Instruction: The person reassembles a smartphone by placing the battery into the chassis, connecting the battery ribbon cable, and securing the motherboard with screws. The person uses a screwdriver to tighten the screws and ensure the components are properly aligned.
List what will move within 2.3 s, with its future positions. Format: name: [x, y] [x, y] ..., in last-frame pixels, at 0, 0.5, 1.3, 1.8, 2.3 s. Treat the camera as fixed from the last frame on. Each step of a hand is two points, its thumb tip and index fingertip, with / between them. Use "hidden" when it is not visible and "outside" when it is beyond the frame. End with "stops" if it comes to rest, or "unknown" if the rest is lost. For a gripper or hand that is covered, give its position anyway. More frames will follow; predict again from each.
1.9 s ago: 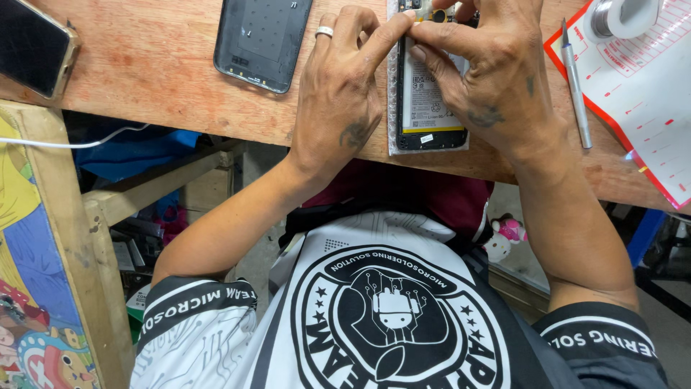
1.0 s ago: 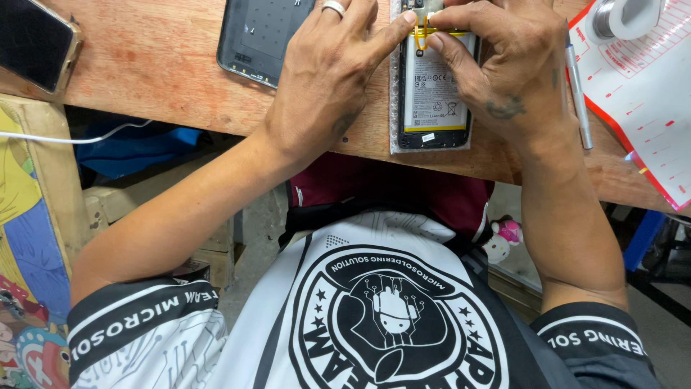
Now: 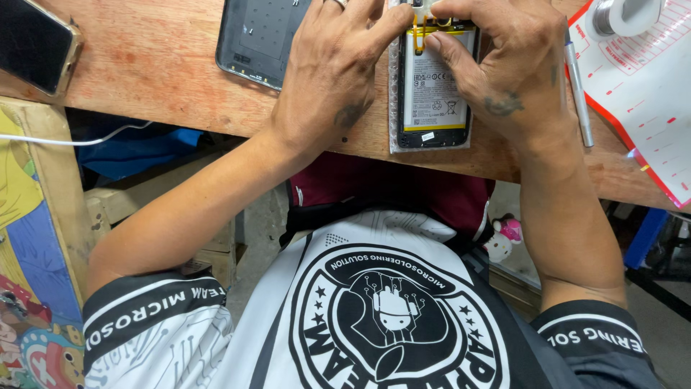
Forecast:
left hand: [363, 38]/[398, 14] [370, 35]/[401, 8] [373, 26]/outside [425, 10]/outside [420, 14]/outside
right hand: [445, 43]/[446, 16] [442, 39]/[445, 12] outside outside outside

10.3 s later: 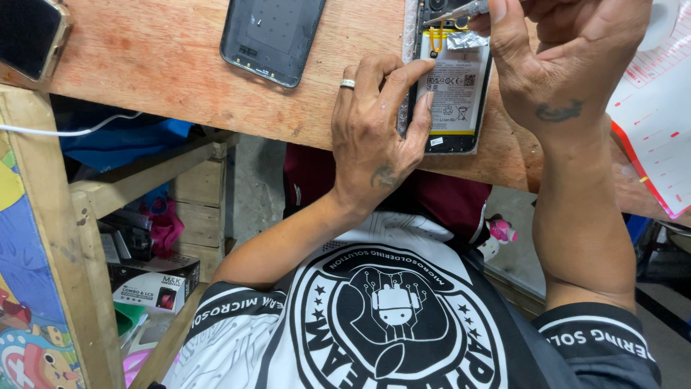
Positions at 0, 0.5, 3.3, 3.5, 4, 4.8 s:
silver precision screwdriver with red cap: [475, 9] [476, 7] hidden hidden [547, 8] [522, 34]
left hand: [429, 97]/[428, 64] [430, 98]/[429, 64] [380, 35]/[381, 20] [395, 27]/[388, 22] [400, 17]/[407, 21] [398, 36]/[412, 40]
right hand: [513, 16]/outside [514, 4]/outside outside [520, 7]/[525, 4] [548, 22]/[582, 6] [520, 40]/[561, 22]

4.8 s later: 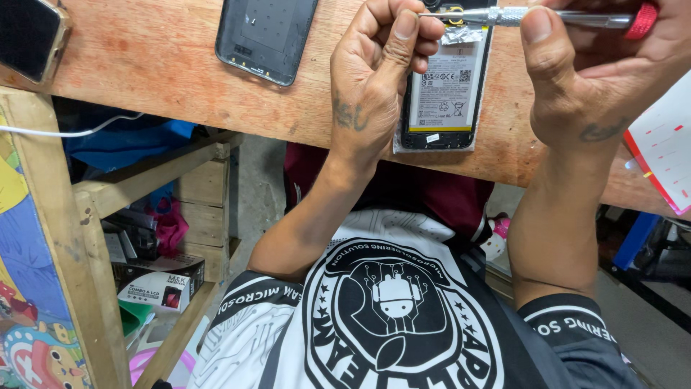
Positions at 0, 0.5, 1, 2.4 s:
silver precision screwdriver with red cap: [540, 17] [542, 21] [541, 18] [473, 1]
left hand: [409, 20]/[422, 25] [408, 20]/[423, 29] [409, 21]/[425, 27] [433, 60]/[420, 10]
right hand: [538, 23]/[582, 3] [540, 23]/[585, 4] [542, 38]/[581, 8] [509, 9]/outside

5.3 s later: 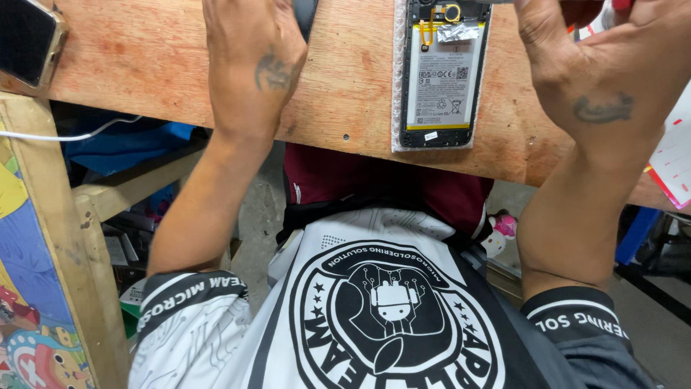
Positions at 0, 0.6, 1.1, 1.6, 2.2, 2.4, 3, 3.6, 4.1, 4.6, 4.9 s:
left hand: outside [424, 13]/[413, 7] [427, 17]/[417, 6] [432, 12]/[421, 1] [431, 21]/outside [431, 22]/outside [438, 14]/outside [453, 23]/outside [442, 38]/[431, 8] [440, 43]/[431, 7] [441, 44]/[431, 10]
right hand: [549, 28]/[568, 36] [557, 13]/[599, 3] [551, 34]/outside unknown

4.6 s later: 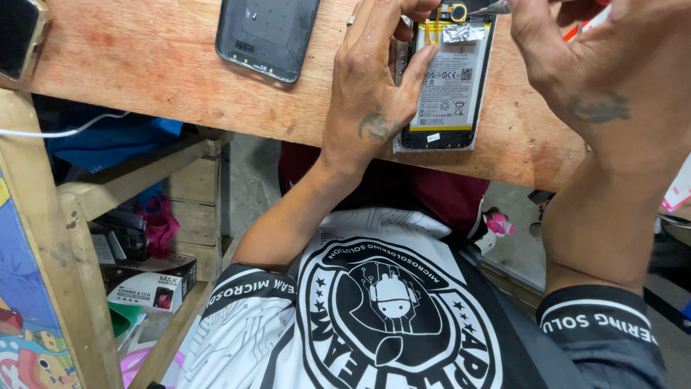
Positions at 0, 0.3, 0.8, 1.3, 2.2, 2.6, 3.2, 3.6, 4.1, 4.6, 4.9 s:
left hand: [437, 47]/[429, 12] [438, 48]/[429, 15] [435, 42]/[430, 12] [433, 38]/[429, 20] [241, 5]/[205, 31] [258, 24]/[224, 28] outside/[374, 27] outside/[431, 8] [447, 0]/[434, 5] [443, 7]/[427, 12] [443, 8]/[428, 16]

